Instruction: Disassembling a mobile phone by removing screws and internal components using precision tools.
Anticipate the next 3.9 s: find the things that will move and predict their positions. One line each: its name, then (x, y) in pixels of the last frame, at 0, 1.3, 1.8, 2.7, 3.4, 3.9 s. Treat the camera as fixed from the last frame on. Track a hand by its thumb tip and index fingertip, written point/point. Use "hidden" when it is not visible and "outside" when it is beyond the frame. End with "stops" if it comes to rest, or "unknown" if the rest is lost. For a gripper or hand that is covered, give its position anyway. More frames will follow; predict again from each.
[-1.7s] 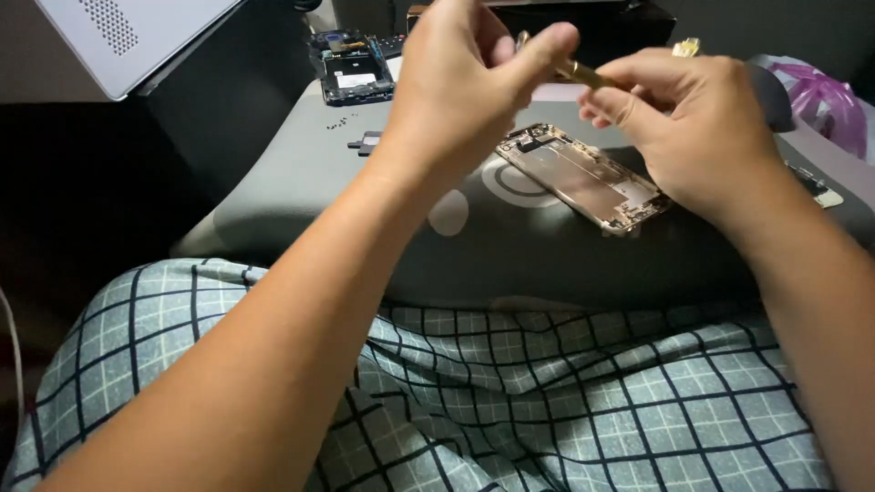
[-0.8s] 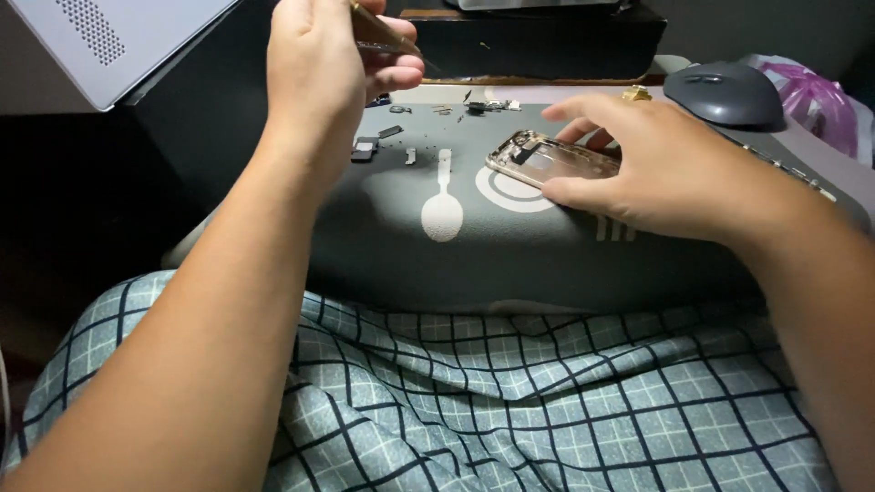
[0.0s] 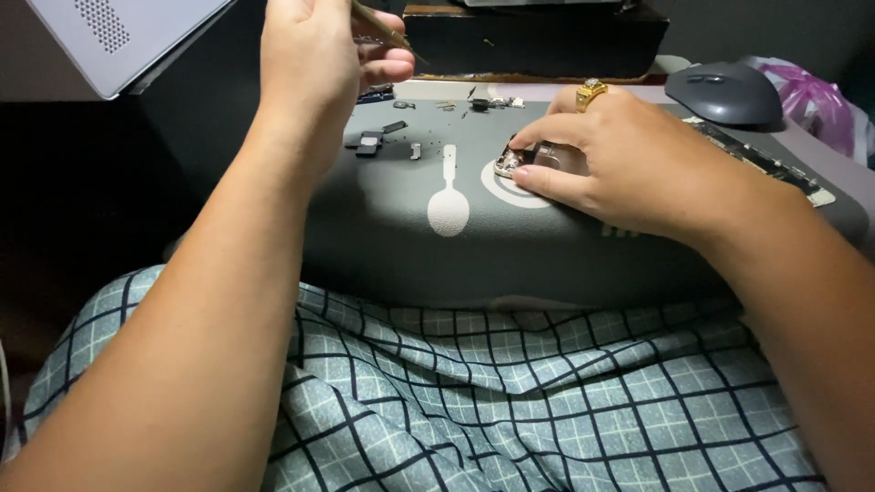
gold precision screwdriver: (375, 25) (316, 12) (317, 15) (434, 39) (456, 48) (470, 51)
small metal bracket: (446, 107) (446, 107) (441, 106) (485, 23) (507, 51) (523, 68)
left hand: outside/(376, 8) (340, 15)/(361, 42) (341, 16)/(362, 44) (491, 38)/(467, 67) (524, 52)/(476, 81) (519, 70)/(514, 87)
right hand: (518, 178)/(514, 153) (471, 88)/(473, 89) (453, 110)/(450, 101) (496, 23)/(495, 68) (514, 53)/(510, 77) (526, 69)/(544, 119)

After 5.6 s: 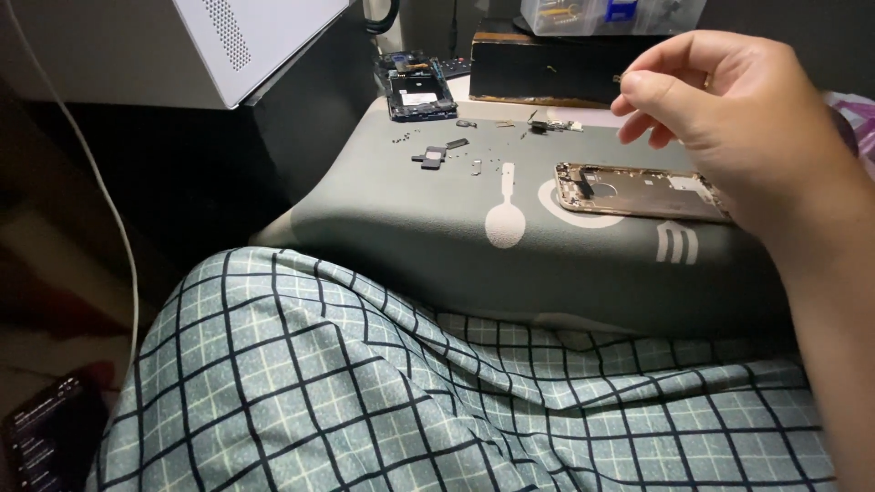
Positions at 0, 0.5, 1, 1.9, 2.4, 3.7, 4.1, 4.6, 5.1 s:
gold precision screwdriver: hidden hidden hidden (588, 89) (573, 81) (543, 90) hidden hidden hidden
small metal bracket: (618, 78) (623, 76) (598, 93) (645, 108) (627, 83) (604, 102) (592, 152) (568, 177) (568, 177)
right hand: (629, 82)/(625, 94) (634, 80)/(631, 90) (604, 87)/(591, 119) (647, 106)/(632, 125) (634, 86)/(613, 109) (608, 100)/(620, 100) (597, 150)/(600, 151) (571, 178)/(572, 184) (574, 182)/(573, 183)

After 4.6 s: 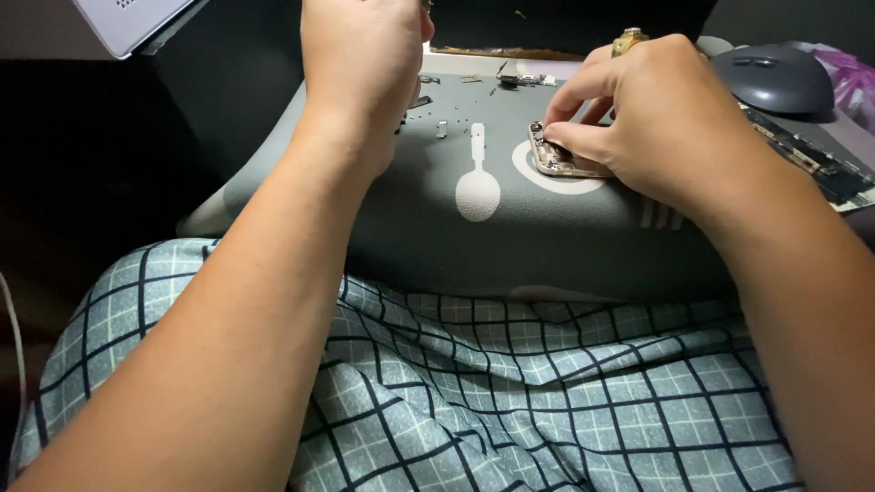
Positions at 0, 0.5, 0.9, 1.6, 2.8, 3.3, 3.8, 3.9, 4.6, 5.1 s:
gold precision screwdriver: hidden hidden hidden hidden (420, 24) (426, 34) (500, 37) (504, 40) stops
gold phone back housing: (595, 154) (595, 154) (595, 154) (604, 151) (605, 139) (602, 146) stops
left hand: (411, 22)/(421, 40) (405, 23)/(417, 40) (401, 20)/(415, 40) (400, 23)/(417, 39) (433, 31)/(431, 19) (444, 46)/(438, 35) (519, 38)/(504, 15) (521, 42)/(509, 18) stops
right hand: (548, 133)/(550, 140) (551, 138)/(551, 140) (555, 135)/(555, 132) (543, 165)/(546, 144) (531, 160)/(545, 114) (558, 125)/(557, 102) (561, 124)/(568, 105) (563, 125)/(571, 108) (567, 117)/(576, 108) (566, 117)/(579, 110)

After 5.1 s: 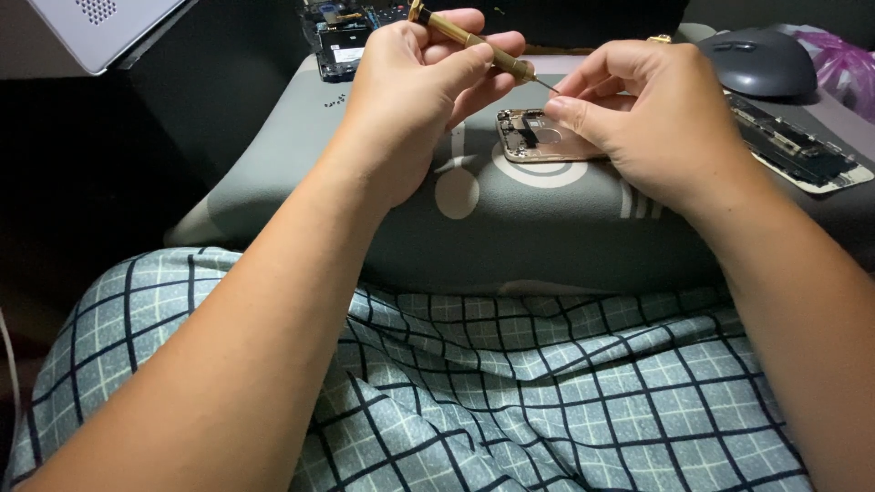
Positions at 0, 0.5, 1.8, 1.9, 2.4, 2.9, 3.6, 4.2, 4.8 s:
gold precision screwdriver: (477, 45) (479, 47) (492, 44) (493, 42) (496, 43) (500, 43) (531, 40) (518, 37) (522, 33)
left hand: (493, 45)/(482, 23) (491, 47)/(485, 28) (505, 32)/(486, 61) (509, 34)/(490, 64) (509, 39)/(493, 63) (514, 44)/(493, 66) (533, 47)/(532, 51) (532, 30)/(506, 39) (534, 33)/(503, 57)
right hand: (544, 113)/(556, 104) (547, 112)/(555, 105) (516, 159)/(513, 134) (515, 159)/(512, 136) (514, 157)/(513, 135) (518, 157)/(514, 141) (513, 157)/(507, 148) stops

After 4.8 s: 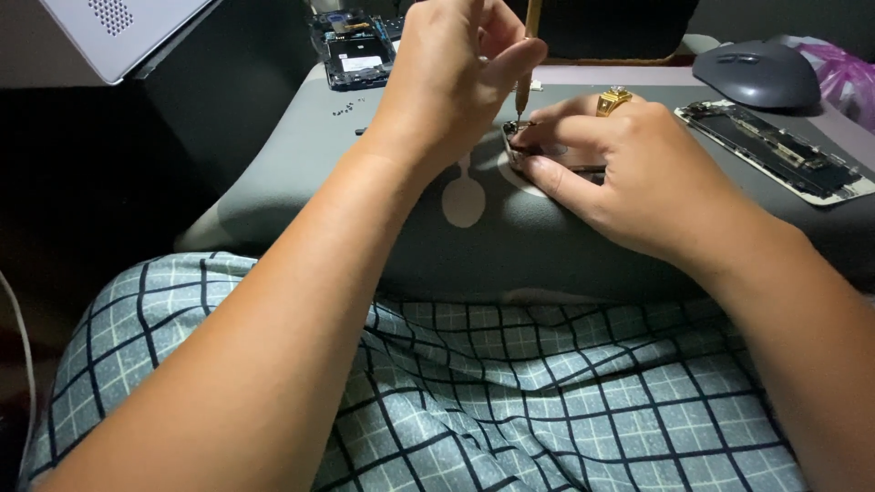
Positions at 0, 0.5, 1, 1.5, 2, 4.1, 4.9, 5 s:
gold precision screwdriver: (529, 45) (504, 45) (435, 31) (396, 29) hidden hidden hidden hidden
phone logic board: (777, 144) (777, 144) (777, 144) hidden hidden (628, 86) (557, 129) (559, 130)
left hand: (541, 46)/(510, 69) (511, 1)/(514, 29) (409, 2)/(427, 42) (388, 29)/(405, 63) outside/(332, 30) (524, 51)/(534, 50) (464, 57)/(501, 58) (461, 56)/(500, 55)
right hand: (526, 166)/(514, 154) (532, 165)/(520, 132) (535, 166)/(528, 136) (589, 165)/(596, 108) (687, 55)/(681, 42) (657, 94)/(673, 94) (565, 129)/(566, 126) (566, 131)/(566, 129)

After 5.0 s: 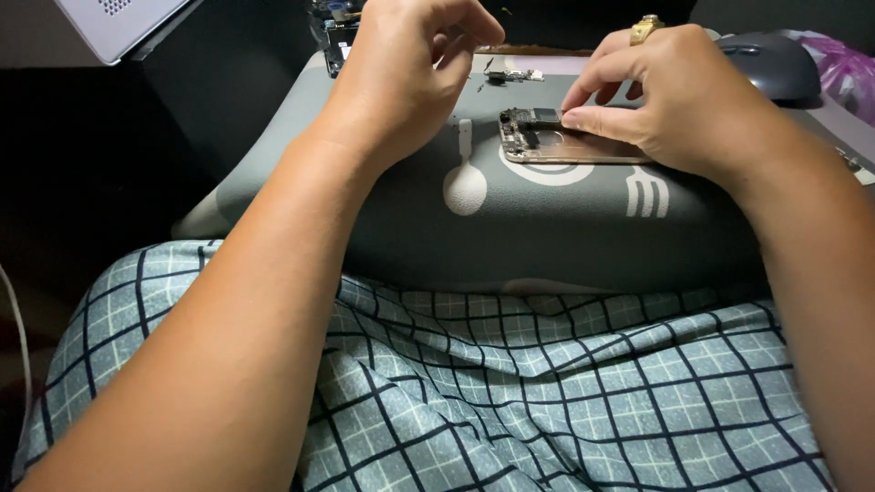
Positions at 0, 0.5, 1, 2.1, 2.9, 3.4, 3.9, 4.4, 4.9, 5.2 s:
gold precision screwdriver: hidden hidden hidden hidden hidden hidden (389, 39) outside outside (384, 10)
left hand: (461, 42)/(501, 41) (460, 40)/(498, 42) (463, 44)/(502, 46) (432, 13)/outside outside/(391, 31) outside/(397, 41) outside/(400, 26) outside outside outside/(390, 4)
right hand: (566, 120)/(565, 119) (571, 125)/(567, 122) (573, 125)/(577, 121) (540, 156)/(521, 149) (537, 163)/(525, 131) (534, 160)/(521, 149) (538, 157)/(529, 124) (573, 162)/(571, 129) stops

